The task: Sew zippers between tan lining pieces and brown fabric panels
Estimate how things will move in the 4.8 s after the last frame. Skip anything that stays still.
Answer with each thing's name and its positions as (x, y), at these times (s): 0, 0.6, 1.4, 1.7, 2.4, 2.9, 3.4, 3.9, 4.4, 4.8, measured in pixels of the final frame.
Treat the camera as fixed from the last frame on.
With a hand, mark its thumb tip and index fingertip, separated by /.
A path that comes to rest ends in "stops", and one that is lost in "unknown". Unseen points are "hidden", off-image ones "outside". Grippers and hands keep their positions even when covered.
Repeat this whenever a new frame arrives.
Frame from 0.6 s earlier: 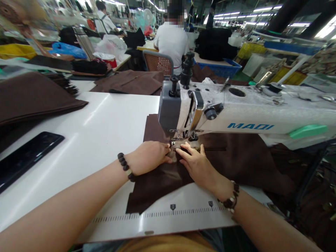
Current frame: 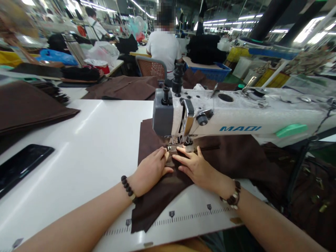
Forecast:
right hand: (182, 169)/(173, 161) (260, 43)/(241, 66) (186, 183)/(181, 184) (178, 163)/(173, 153) (178, 162)/(173, 153) (178, 162)/(172, 152) (178, 161)/(171, 152) (178, 160)/(171, 151) stops

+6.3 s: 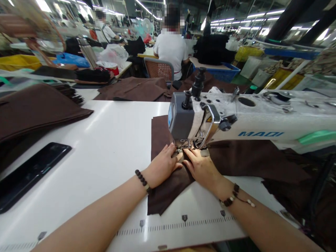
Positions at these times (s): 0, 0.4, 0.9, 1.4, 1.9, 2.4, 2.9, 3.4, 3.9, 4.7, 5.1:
brown fabric panel with zipper: (211, 155) (206, 184) (195, 195) (195, 195) (189, 185) (190, 179) (203, 206) (208, 216) (221, 197) (205, 213) (200, 221)
left hand: (182, 167)/(180, 157) (173, 162)/(175, 158) (182, 178)/(184, 163) (182, 179)/(185, 164) (179, 176)/(186, 168) unknown
right hand: (185, 160)/(185, 150) (201, 173)/(195, 170) (192, 170)/(184, 158) unknown

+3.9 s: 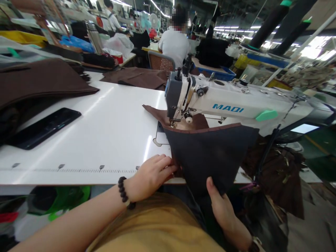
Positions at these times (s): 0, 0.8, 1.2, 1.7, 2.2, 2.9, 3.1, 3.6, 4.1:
brown fabric panel with zipper: (195, 153) (182, 158) (179, 166) (180, 167) (178, 163) (176, 153) (175, 151) (175, 149) (175, 142)
left hand: (175, 171)/(176, 169) (159, 160)/(157, 166) (170, 176)/(174, 160) (173, 183)/(175, 165) (172, 177)/(174, 161) (171, 159)/(173, 148) (171, 157)/(173, 145) (172, 166)/(174, 150) (171, 160)/(173, 146)
right hand: (204, 176)/(198, 175) (176, 210)/(170, 180) (182, 181)/(173, 163) (182, 153)/(175, 145) (178, 149)/(175, 140) (175, 133)/(173, 126) (176, 132)/(174, 126) (177, 148)/(175, 137) (177, 142)/(175, 132)

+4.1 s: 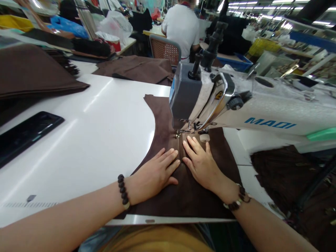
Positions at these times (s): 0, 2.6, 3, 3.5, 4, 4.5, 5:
brown fabric panel with zipper: (182, 157) (182, 136) (181, 133) (195, 149) (195, 158) stops
left hand: (177, 183)/(180, 162) (176, 149)/(180, 143) (174, 146)/(179, 142) (177, 157)/(176, 146) (171, 154)/(171, 141) (182, 159)/(175, 141) (182, 162)/(177, 139)
right hand: (185, 157)/(183, 143) (186, 136)/(185, 141) (186, 137)/(183, 139) (194, 155)/(193, 145) (202, 174)/(204, 155) (184, 151)/(183, 138) (184, 152)/(180, 138)

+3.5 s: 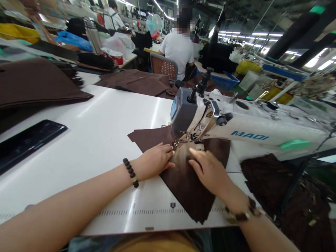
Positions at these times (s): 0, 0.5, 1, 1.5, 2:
brown fabric panel with zipper: (192, 157) (192, 166) stops
left hand: (175, 166)/(174, 154) (170, 162)/(169, 150) (180, 167)/(173, 150) (180, 170)/(175, 148) (180, 164)/(173, 148)
right hand: (191, 163)/(189, 154) (198, 182)/(200, 164) (181, 159)/(180, 147) (181, 161)/(178, 148) (180, 157)/(178, 145)

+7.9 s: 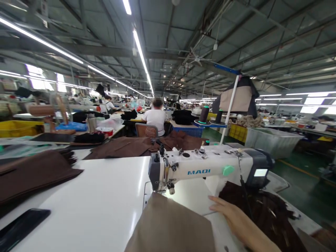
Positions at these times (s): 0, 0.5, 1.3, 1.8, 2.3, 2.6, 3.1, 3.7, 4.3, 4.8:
tan lining piece: hidden hidden (180, 225) outside outside (184, 241) (180, 234) (178, 235) hidden hidden

